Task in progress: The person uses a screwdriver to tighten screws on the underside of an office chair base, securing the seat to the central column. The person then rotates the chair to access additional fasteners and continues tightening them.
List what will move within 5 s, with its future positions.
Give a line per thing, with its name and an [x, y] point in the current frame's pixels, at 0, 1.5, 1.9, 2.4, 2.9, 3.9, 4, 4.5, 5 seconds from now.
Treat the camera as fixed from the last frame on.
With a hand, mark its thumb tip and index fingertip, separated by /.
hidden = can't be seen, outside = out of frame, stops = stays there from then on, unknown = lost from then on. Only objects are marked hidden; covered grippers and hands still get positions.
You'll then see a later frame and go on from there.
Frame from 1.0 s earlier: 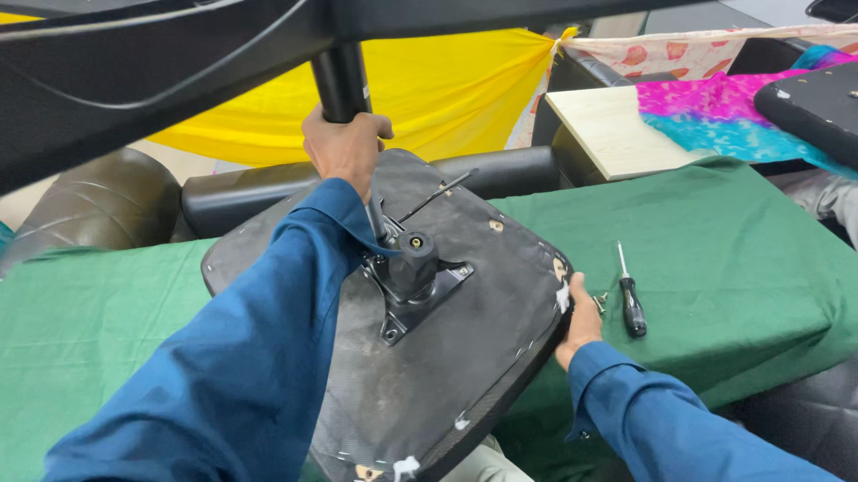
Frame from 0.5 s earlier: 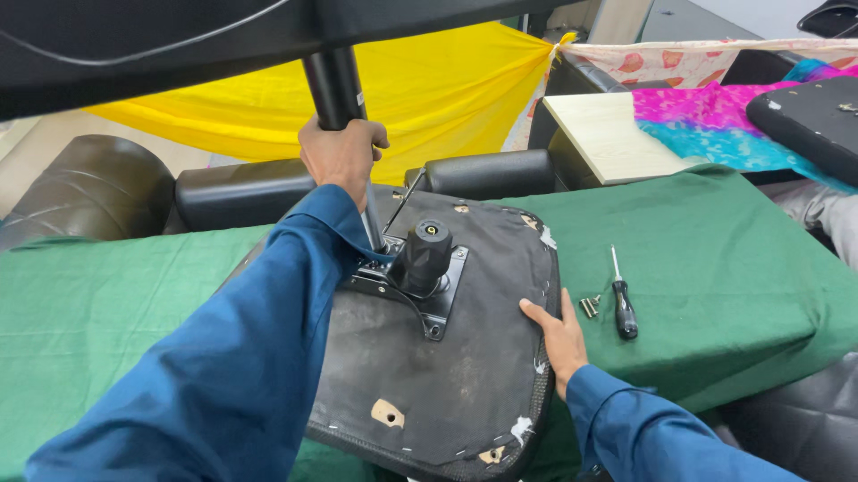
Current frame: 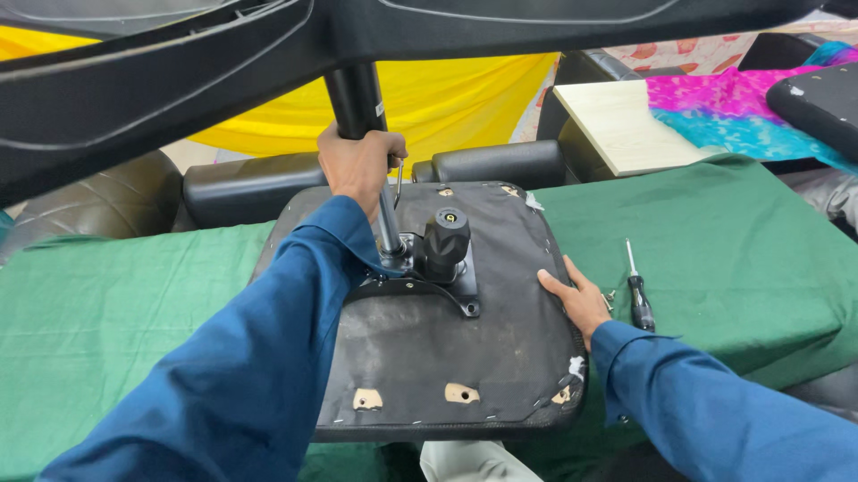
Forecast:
left hand: [398, 143]/[383, 139] [358, 244]/[324, 206] [325, 318]/[270, 298] [272, 307]/[229, 311] [415, 147]/[389, 138] [398, 147]/[380, 139] [400, 148]/[381, 139] [403, 148]/[383, 136] [408, 146]/[382, 133]
right hand: [540, 274]/[559, 257] [542, 282]/[569, 264] [590, 288]/[585, 277] [553, 284]/[558, 301] [543, 287]/[552, 311] [546, 280]/[563, 299] [551, 277]/[561, 297] [548, 282]/[557, 290] [539, 282]/[556, 285]

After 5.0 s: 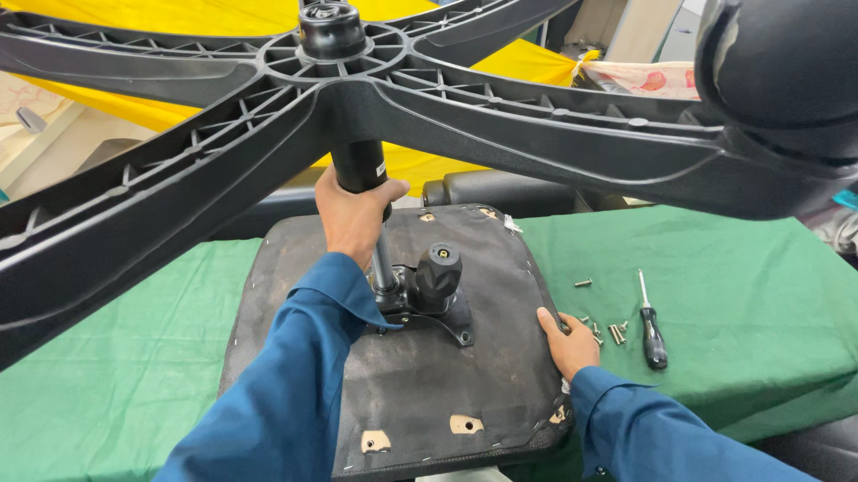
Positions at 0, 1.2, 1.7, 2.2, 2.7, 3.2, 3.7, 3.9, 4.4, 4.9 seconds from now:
silver screw: [583, 284] [583, 284] [536, 303] [492, 320] [480, 328] [467, 329] [465, 329] stops
left hand: [404, 186]/[379, 173] [423, 350]/[362, 294] [422, 349]/[363, 295] [397, 347]/[357, 300] [336, 344]/[331, 316] [332, 342]/[321, 319] stops
right hand: [541, 313]/[559, 314] [593, 283]/[588, 260] [598, 286]/[590, 278] [496, 323]/[493, 309] [488, 338]/[484, 326] [473, 322]/[470, 320] [468, 322]/[465, 322] [465, 325]/[464, 322] [553, 291]/[562, 280] [641, 341]/[652, 317]

